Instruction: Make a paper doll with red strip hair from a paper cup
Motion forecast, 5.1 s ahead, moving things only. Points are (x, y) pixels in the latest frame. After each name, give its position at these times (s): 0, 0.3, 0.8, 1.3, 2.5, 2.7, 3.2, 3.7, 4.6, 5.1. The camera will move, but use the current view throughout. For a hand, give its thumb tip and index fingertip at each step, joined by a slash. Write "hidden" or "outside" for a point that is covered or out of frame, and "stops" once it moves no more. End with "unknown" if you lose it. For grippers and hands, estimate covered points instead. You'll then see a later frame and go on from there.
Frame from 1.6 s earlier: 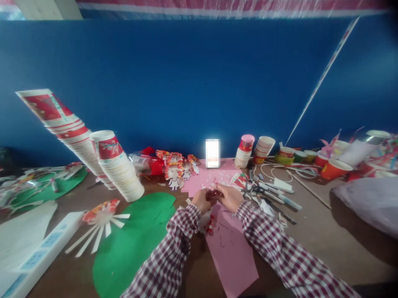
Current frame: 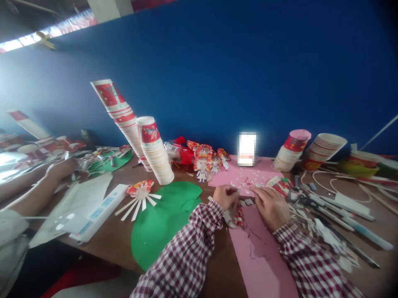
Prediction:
red and white paper cup cutout with strips: (235, 216) (235, 218) (234, 217) (234, 216) (236, 217) (236, 217) (240, 221) stops
left hand: (240, 193)/(240, 194) (240, 194)/(240, 192) (240, 194)/(241, 194) (240, 195)/(240, 195) (244, 192)/(243, 194) (244, 192)/(243, 195) (248, 194)/(247, 196) (247, 194)/(246, 199) (245, 193)/(241, 203) (246, 194)/(244, 201)

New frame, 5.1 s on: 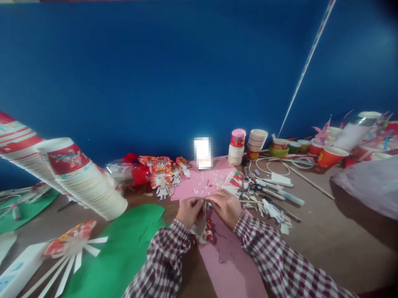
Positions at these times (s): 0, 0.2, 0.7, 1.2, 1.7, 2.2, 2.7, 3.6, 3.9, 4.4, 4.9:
left hand: (205, 199)/(206, 207) (206, 199)/(208, 204) (207, 200)/(210, 204) (207, 201)/(211, 204) (206, 202)/(207, 209) (205, 201)/(206, 209) (206, 200)/(206, 206) (206, 199)/(207, 206) (206, 200)/(208, 204) (208, 202)/(208, 201) (207, 202)/(202, 193)

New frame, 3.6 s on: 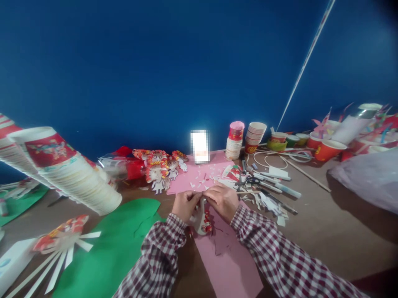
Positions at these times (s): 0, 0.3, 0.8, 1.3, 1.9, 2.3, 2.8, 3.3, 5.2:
left hand: (203, 193)/(204, 200) (203, 194)/(204, 198) (204, 196)/(204, 195) (203, 196)/(198, 187) (203, 194)/(199, 186) (205, 197)/(198, 185) (204, 200)/(200, 185) (204, 195)/(205, 194) (202, 201)/(201, 189)

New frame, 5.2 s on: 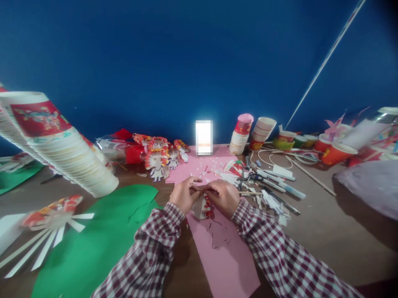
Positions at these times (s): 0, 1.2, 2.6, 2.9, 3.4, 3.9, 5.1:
left hand: (202, 192)/(202, 181) (202, 193)/(202, 195) (202, 195)/(202, 196) (203, 195)/(204, 194) (205, 196)/(204, 196) (202, 192)/(199, 194) (200, 196)/(199, 195)
right hand: (207, 191)/(202, 189) (208, 194)/(198, 189) (206, 193)/(204, 194) (207, 193)/(208, 197) (208, 194)/(209, 198) (206, 192)/(207, 192) (203, 194)/(199, 191)

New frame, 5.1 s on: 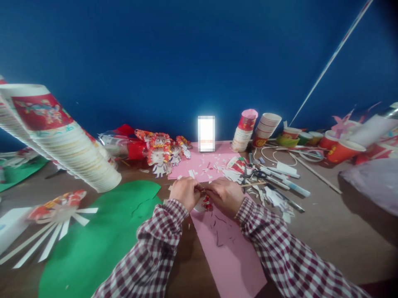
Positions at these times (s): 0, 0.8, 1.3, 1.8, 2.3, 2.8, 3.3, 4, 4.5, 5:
red and white paper cup cutout with strips: (204, 202) (204, 203) (202, 202) (202, 203) (201, 203) (200, 202) (201, 204) (205, 206) (205, 210) (205, 214)
thin wooden stick: (239, 186) (241, 187) hidden hidden hidden (207, 186) (208, 186) (207, 185) (209, 184) (211, 183)
left hand: (202, 192)/(202, 191) (208, 192)/(204, 192) (205, 189)/(203, 192) (203, 192)/(201, 194) (204, 195)/(199, 196) (202, 193)/(202, 189) (202, 190)/(199, 192) (200, 186)/(194, 187) (198, 184)/(193, 186) (203, 187)/(201, 188)
right hand: (206, 190)/(202, 187) (207, 191)/(208, 190) (207, 190)/(206, 187) (209, 187)/(206, 186) (208, 187)/(206, 188) (211, 187)/(209, 187) (215, 184)/(211, 183) (215, 183)/(212, 184) (215, 184)/(211, 182) (218, 185)/(216, 185)

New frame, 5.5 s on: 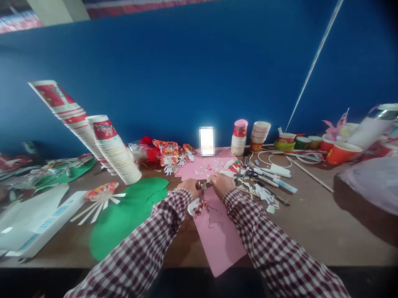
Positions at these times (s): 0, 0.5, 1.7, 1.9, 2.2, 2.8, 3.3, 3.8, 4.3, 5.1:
red and white paper cup cutout with strips: (198, 205) (196, 197) (196, 193) (196, 194) (196, 194) (198, 196) stops
right hand: (213, 180)/(211, 181) (214, 175)/(209, 170) (209, 175)/(202, 172) (209, 176)/(203, 172) (207, 176)/(203, 172) (206, 175)/(203, 174) (205, 176)/(202, 176) stops

